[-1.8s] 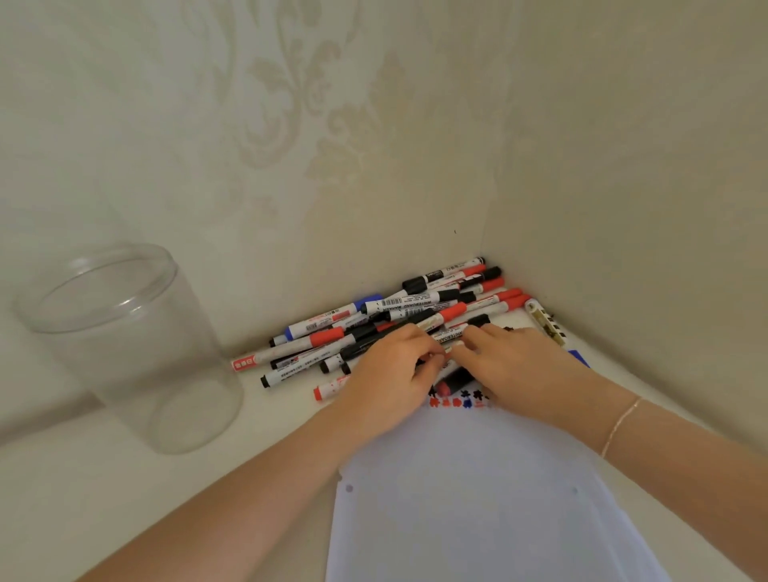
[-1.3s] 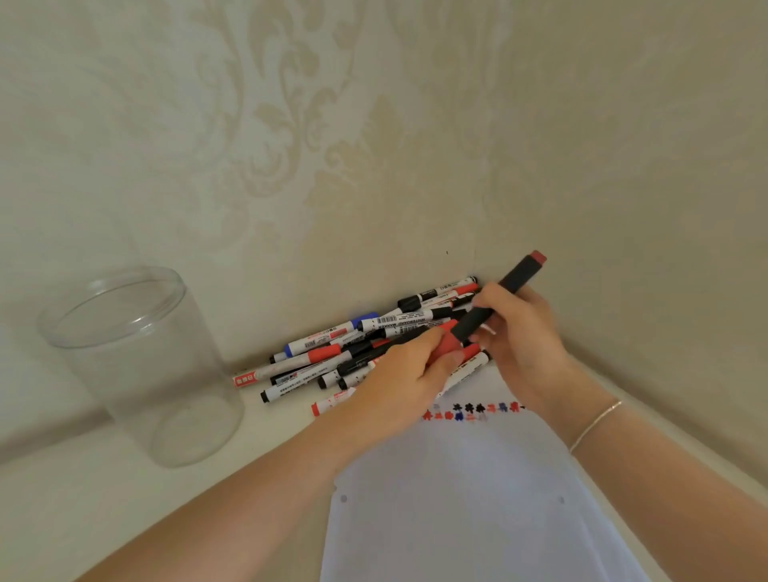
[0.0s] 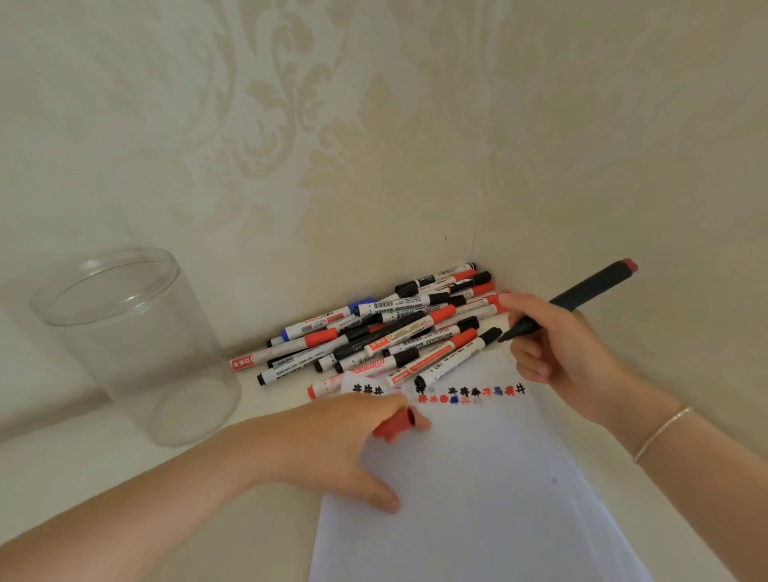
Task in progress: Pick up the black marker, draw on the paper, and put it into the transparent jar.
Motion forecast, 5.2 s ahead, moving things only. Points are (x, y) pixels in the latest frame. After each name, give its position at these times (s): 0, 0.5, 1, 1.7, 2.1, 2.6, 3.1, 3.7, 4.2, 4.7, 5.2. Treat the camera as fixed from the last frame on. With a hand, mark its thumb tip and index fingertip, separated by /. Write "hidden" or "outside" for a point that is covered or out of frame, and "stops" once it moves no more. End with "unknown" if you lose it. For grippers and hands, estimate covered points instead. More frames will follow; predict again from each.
black-barreled marker with red end: (570, 300) (498, 328) (438, 364) (433, 366) (434, 365) (434, 364) (428, 358) (402, 368) (375, 373) (362, 377) (347, 355)
dark red marker cap: (395, 422) (387, 387) (348, 394) (350, 392) (350, 392) (349, 391) (347, 389) (346, 396) (325, 394) (309, 394) (296, 384)
white paper sheet with hash marks: (456, 480) (500, 484) (484, 457) stops
left hand: (412, 498)/(437, 418) (421, 421)/(406, 394) (390, 444)/(355, 414) (390, 444)/(364, 409) (390, 443)/(365, 407) (390, 445)/(359, 411) (356, 397)/(356, 411) (366, 400)/(357, 407) (358, 388)/(365, 388) (349, 382)/(348, 395) (336, 357)/(330, 373)
right hand: (497, 298)/(523, 329) (423, 346)/(436, 349) (403, 374)/(415, 385) (397, 379)/(408, 390) (397, 378)/(408, 388) (401, 380)/(418, 388) (406, 335)/(401, 352) (368, 370)/(372, 381) (391, 340)/(396, 357) (378, 343)/(375, 366) (351, 320)/(355, 337)

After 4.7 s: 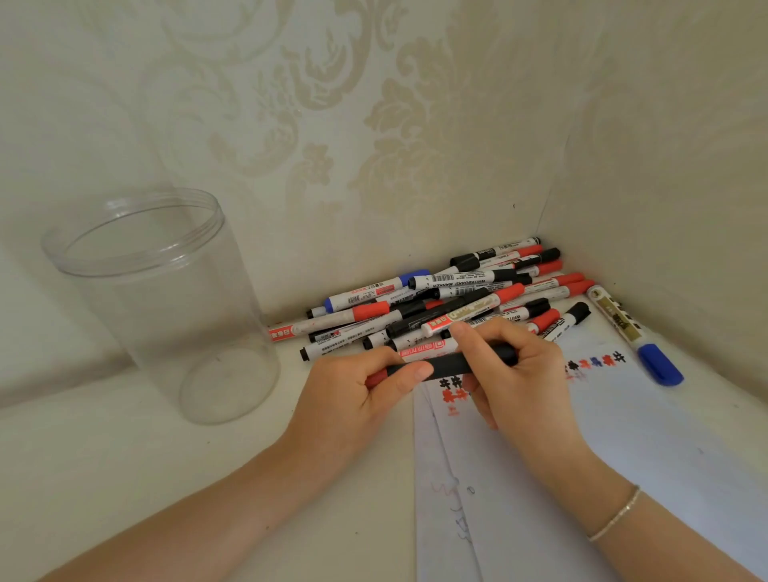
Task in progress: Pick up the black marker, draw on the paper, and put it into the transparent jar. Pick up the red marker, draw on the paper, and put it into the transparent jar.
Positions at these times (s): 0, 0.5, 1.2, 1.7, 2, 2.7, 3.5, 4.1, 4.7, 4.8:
black-barreled marker with red end: (446, 365) (434, 336) (102, 139) (214, 314) (230, 344) (197, 333) stops
dark red marker cap: (377, 379) (363, 367) (88, 32) (206, 250) (220, 283) (166, 283) stops
white marker with red tip and label: (329, 320) (329, 320) (329, 320) (329, 320) (308, 327) (402, 199) (535, 235) (532, 255) (530, 283) (533, 280)
bright red marker cap: (371, 311) (371, 311) (371, 311) (372, 295) (373, 285) (375, 255) (449, 281) (458, 305) (450, 321) (452, 323)
left hand: (426, 369)/(424, 384) (414, 338)/(401, 355) (106, 48)/outside (232, 280)/(217, 264) (236, 287)/(233, 291) (413, 257)/(383, 235) (498, 279)/(490, 319) (508, 315)/(510, 347) (501, 322)/(506, 373) (505, 323)/(509, 367)
right hand: (457, 323)/(453, 351) (433, 294)/(435, 315) (122, 161)/(127, 165) (326, 309)/(305, 295) (323, 314)/(316, 310) (404, 174)/(393, 189) (451, 245)/(475, 267) (444, 277)/(467, 299) (451, 288)/(470, 316) (450, 288)/(473, 318)

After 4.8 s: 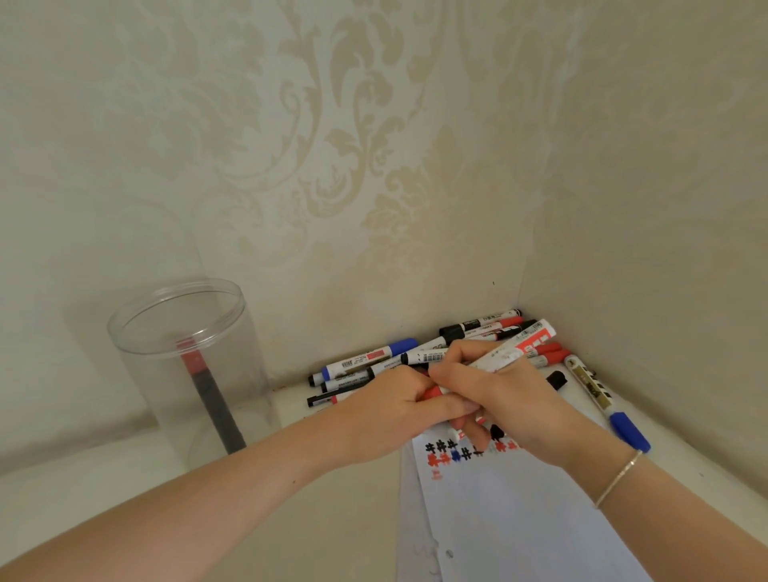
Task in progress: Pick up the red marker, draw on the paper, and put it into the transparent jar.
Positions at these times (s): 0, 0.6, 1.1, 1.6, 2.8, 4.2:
white marker with red tip and label: (494, 358) (519, 438) (481, 447) (473, 438) (465, 440) (465, 446)
bright red marker cap: (433, 392) (416, 439) (425, 449) (425, 453) (423, 453) (420, 441)
left hand: (474, 394)/(479, 434) (451, 476)/(434, 445) (469, 497)/(435, 444) (467, 497)/(432, 445) (469, 498)/(434, 444) (426, 448)/(443, 439)
right hand: (427, 363)/(446, 389) (460, 392)/(472, 400) (461, 426)/(474, 445) (465, 426)/(483, 441) (464, 431)/(479, 441) (466, 397)/(470, 416)

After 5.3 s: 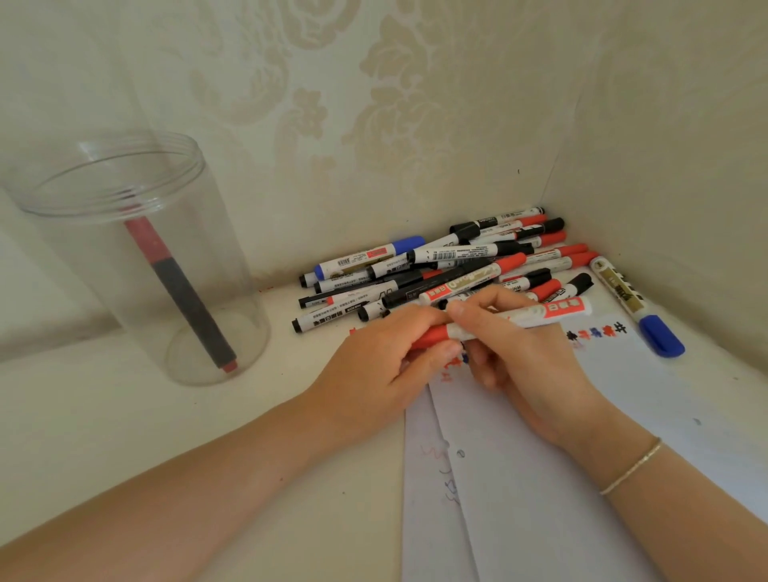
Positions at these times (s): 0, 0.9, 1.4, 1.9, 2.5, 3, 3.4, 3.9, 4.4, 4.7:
white marker with red tip and label: (504, 322) (474, 276) (524, 293) (505, 302) (503, 302) (500, 306) (501, 303) (538, 300) (490, 314) (473, 306)
bright red marker cap: (428, 338) (411, 313) (415, 325) (425, 336) (424, 337) (424, 337) (424, 337) (416, 322) (416, 329) (365, 286)
left hand: (456, 339)/(464, 321) (437, 312)/(445, 299) (437, 365)/(436, 335) (471, 398)/(436, 338) (472, 394)/(438, 338) (474, 396)/(439, 338) (473, 397)/(437, 343) (437, 334)/(446, 328) (443, 343)/(459, 331) (424, 296)/(441, 320)
right hand: (452, 310)/(456, 326) (414, 284)/(433, 295) (461, 308)/(481, 326) (454, 315)/(488, 340) (459, 317)/(492, 341) (453, 323)/(486, 345) (459, 322)/(492, 343) (496, 270)/(487, 304) (457, 296)/(442, 321) (454, 280)/(456, 322)

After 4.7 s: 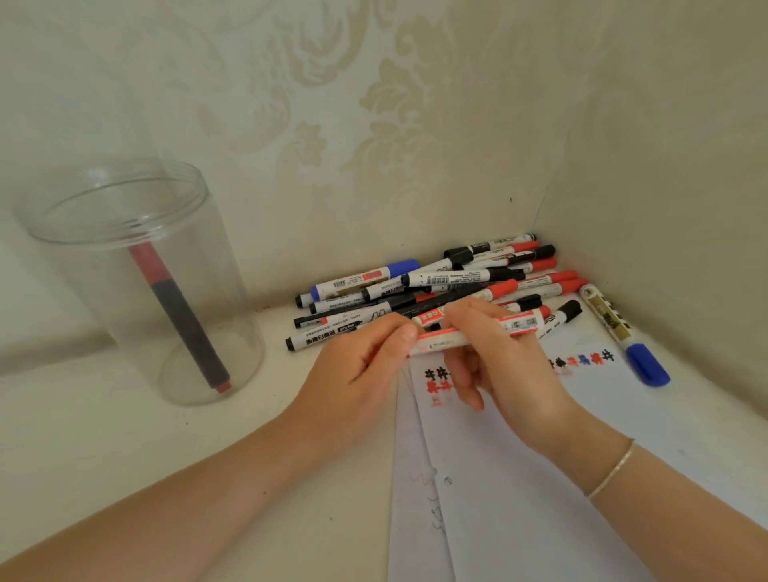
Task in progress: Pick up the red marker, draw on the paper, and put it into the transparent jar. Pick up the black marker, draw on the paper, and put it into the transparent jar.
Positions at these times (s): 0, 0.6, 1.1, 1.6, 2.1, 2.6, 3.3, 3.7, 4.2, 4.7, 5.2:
white marker with red tip and label: (462, 335) (423, 218) (106, 57) (143, 196) (217, 301) (200, 323) stops
bright red marker cap: (364, 316) (216, 173) outside (116, 124) (205, 255) (173, 293) stops
white marker with black WHITEBOARD lettering: (336, 328) (336, 328) (336, 328) (336, 328) (307, 340) (338, 214) (469, 200) (514, 230) (553, 232) (547, 325) (529, 329)
black marker cap: hidden hidden hidden hidden hidden (337, 259) (389, 245) (423, 275) (432, 286) (428, 361) (430, 369)
left hand: (416, 323)/(433, 345) (353, 193)/(348, 284) outside (165, 166)/(155, 131) (225, 270)/(219, 268) (195, 221)/(210, 254) (442, 239)/(416, 276) (487, 267)/(470, 329) (502, 305)/(446, 334) (460, 424)/(437, 372) (458, 427)/(436, 379)
right hand: (445, 307)/(447, 347) (393, 198)/(376, 253) (188, 127)/(181, 115) (333, 293)/(317, 301) (317, 319)/(305, 314) (322, 187)/(327, 171) (406, 180)/(442, 199) (434, 232)/(453, 267) (476, 231)/(460, 266) (479, 334)/(492, 340) (480, 343)/(491, 367)

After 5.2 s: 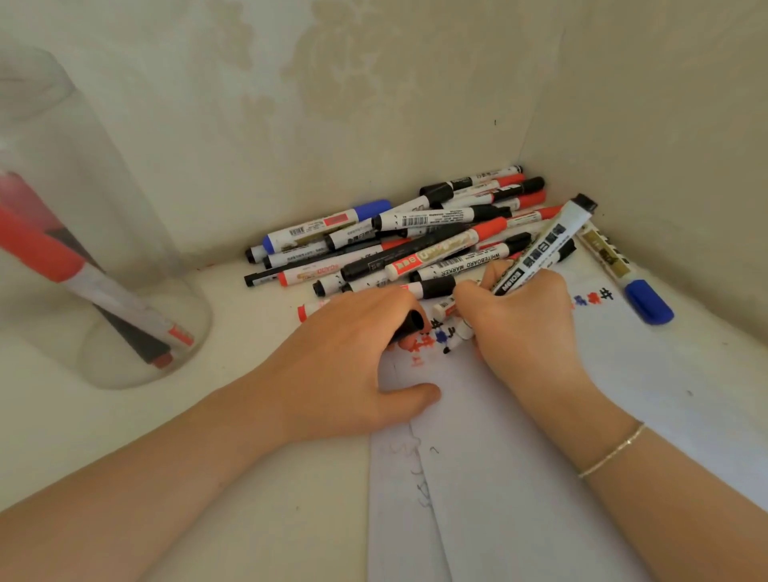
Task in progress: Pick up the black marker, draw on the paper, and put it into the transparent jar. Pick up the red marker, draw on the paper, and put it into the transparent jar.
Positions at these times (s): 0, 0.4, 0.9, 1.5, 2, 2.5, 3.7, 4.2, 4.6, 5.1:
white marker with black WHITEBOARD lettering: (521, 272) (519, 274) (520, 273) (565, 274) (534, 291) (493, 299) (431, 284) hidden outside (94, 224)
black marker cap: (408, 325) (408, 325) (407, 325) (406, 321) (402, 321) (388, 332) (338, 291) hidden outside (55, 175)
white marker with red print and black cap: (378, 296) (378, 296) (378, 296) (378, 296) (378, 296) (378, 296) hidden (322, 311) (277, 176) (284, 158)
left hand: (443, 390)/(416, 336) (438, 388)/(412, 339) (442, 388)/(415, 338) (428, 331)/(413, 334) (421, 327)/(406, 343) (425, 328)/(434, 335) (398, 277)/(377, 272) unknown
right hand: (465, 292)/(478, 318) (463, 298)/(481, 319) (465, 297)/(474, 317) (472, 252)/(489, 283) (460, 268)/(462, 303) (463, 254)/(434, 296) (500, 222)/(494, 279) (315, 291)/(308, 282) (261, 193)/(249, 166) (285, 64)/(280, 63)

